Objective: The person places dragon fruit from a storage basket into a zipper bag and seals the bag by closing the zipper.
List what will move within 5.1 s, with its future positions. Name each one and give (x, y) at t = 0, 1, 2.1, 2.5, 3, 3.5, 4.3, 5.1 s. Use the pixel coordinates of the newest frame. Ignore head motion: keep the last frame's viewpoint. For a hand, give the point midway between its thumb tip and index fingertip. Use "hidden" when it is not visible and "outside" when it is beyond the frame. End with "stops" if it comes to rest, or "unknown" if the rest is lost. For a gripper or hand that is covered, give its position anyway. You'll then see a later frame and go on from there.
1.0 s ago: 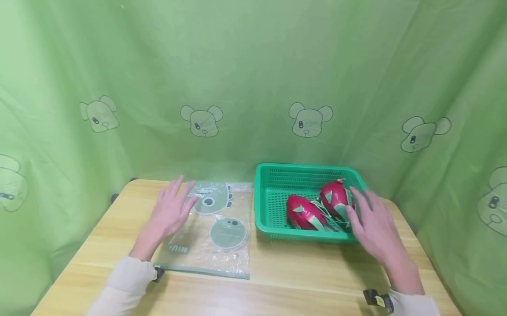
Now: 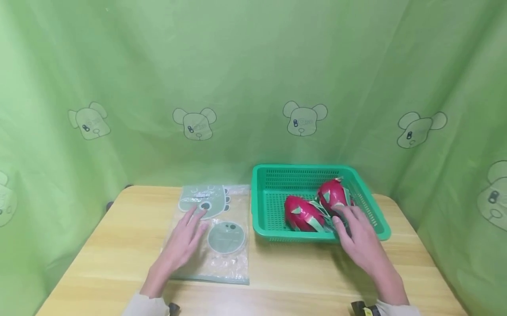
clear zipper bag with green print: (208, 233) (208, 233) (209, 229) (208, 231) (207, 231) (208, 233) (202, 216) (177, 205)
green plastic basket: (315, 204) (315, 204) (315, 204) (315, 204) (318, 202) (327, 203) stops
left hand: (218, 215) (230, 251) (224, 254) (225, 252) (223, 246) (226, 244) (206, 210) (168, 196)
right hand: (343, 212) (319, 232) (314, 233) (315, 232) (315, 232) (324, 229) stops

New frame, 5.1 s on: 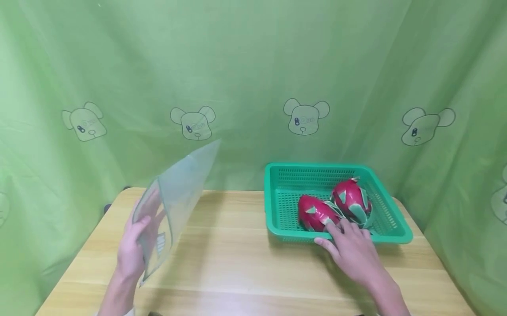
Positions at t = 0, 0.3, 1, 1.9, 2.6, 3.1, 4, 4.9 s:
clear zipper bag with green print: (174, 206) (162, 207) (121, 199) (163, 214) (180, 218) (192, 221) (207, 226) (228, 227)
left hand: (165, 197) (143, 196) (102, 185) (159, 187) (196, 193) (210, 189) (235, 195) (247, 203)
right hand: (329, 230) (329, 230) (329, 231) (329, 231) (330, 235) (329, 230) (264, 205) (280, 197)

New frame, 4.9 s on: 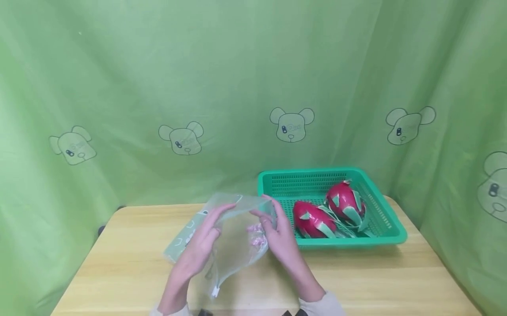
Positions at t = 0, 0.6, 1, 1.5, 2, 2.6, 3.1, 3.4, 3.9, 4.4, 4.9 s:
clear zipper bag with green print: (222, 239) (211, 236) (208, 236) (203, 232) (202, 232) (197, 232) stops
left hand: (239, 213) (205, 207) (205, 204) (190, 204) (194, 202) (192, 201) (193, 200) (193, 199) (195, 200) (198, 200) (200, 199)
right hand: (273, 205) (258, 220) (254, 214) (255, 224) (259, 221) (297, 202) (326, 185) (334, 185) (348, 191) (354, 198) (354, 200)

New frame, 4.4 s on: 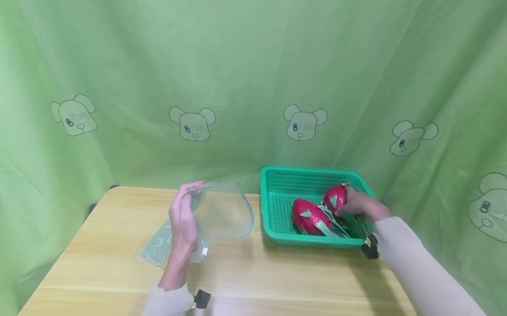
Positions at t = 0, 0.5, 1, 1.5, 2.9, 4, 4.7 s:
red dragon fruit: (339, 202) (339, 201) (341, 201) (340, 202) (354, 193) (370, 183) (377, 182)
right hand: (352, 201) (352, 203) (357, 202) (361, 196) (368, 198) (384, 190) (389, 193)

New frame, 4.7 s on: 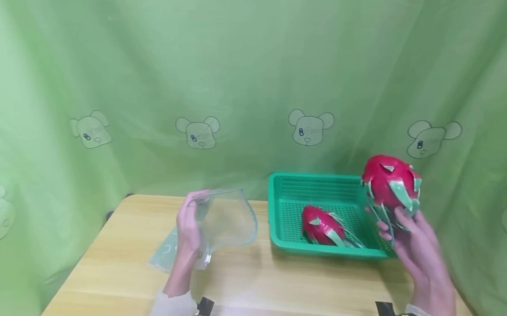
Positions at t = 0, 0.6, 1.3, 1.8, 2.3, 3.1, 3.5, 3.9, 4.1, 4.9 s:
red dragon fruit: (391, 186) (401, 182) (413, 181) (401, 185) (393, 188) (378, 191) (370, 192) (362, 193) (357, 193) (342, 196)
right hand: (405, 198) (415, 195) (426, 201) (420, 207) (414, 209) (408, 212) (402, 213) (397, 213) (391, 213) (377, 215)

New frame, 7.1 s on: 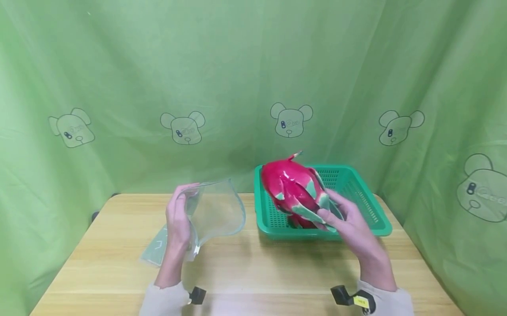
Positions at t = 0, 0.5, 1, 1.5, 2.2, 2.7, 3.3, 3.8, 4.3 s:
red dragon fruit: (294, 189) (289, 192) (283, 195) (278, 197) (270, 201) (266, 203) (263, 206) (261, 208) (259, 209)
right hand: (328, 198) (324, 199) (318, 201) (313, 203) (305, 206) (301, 208) (297, 210) (296, 211) (293, 212)

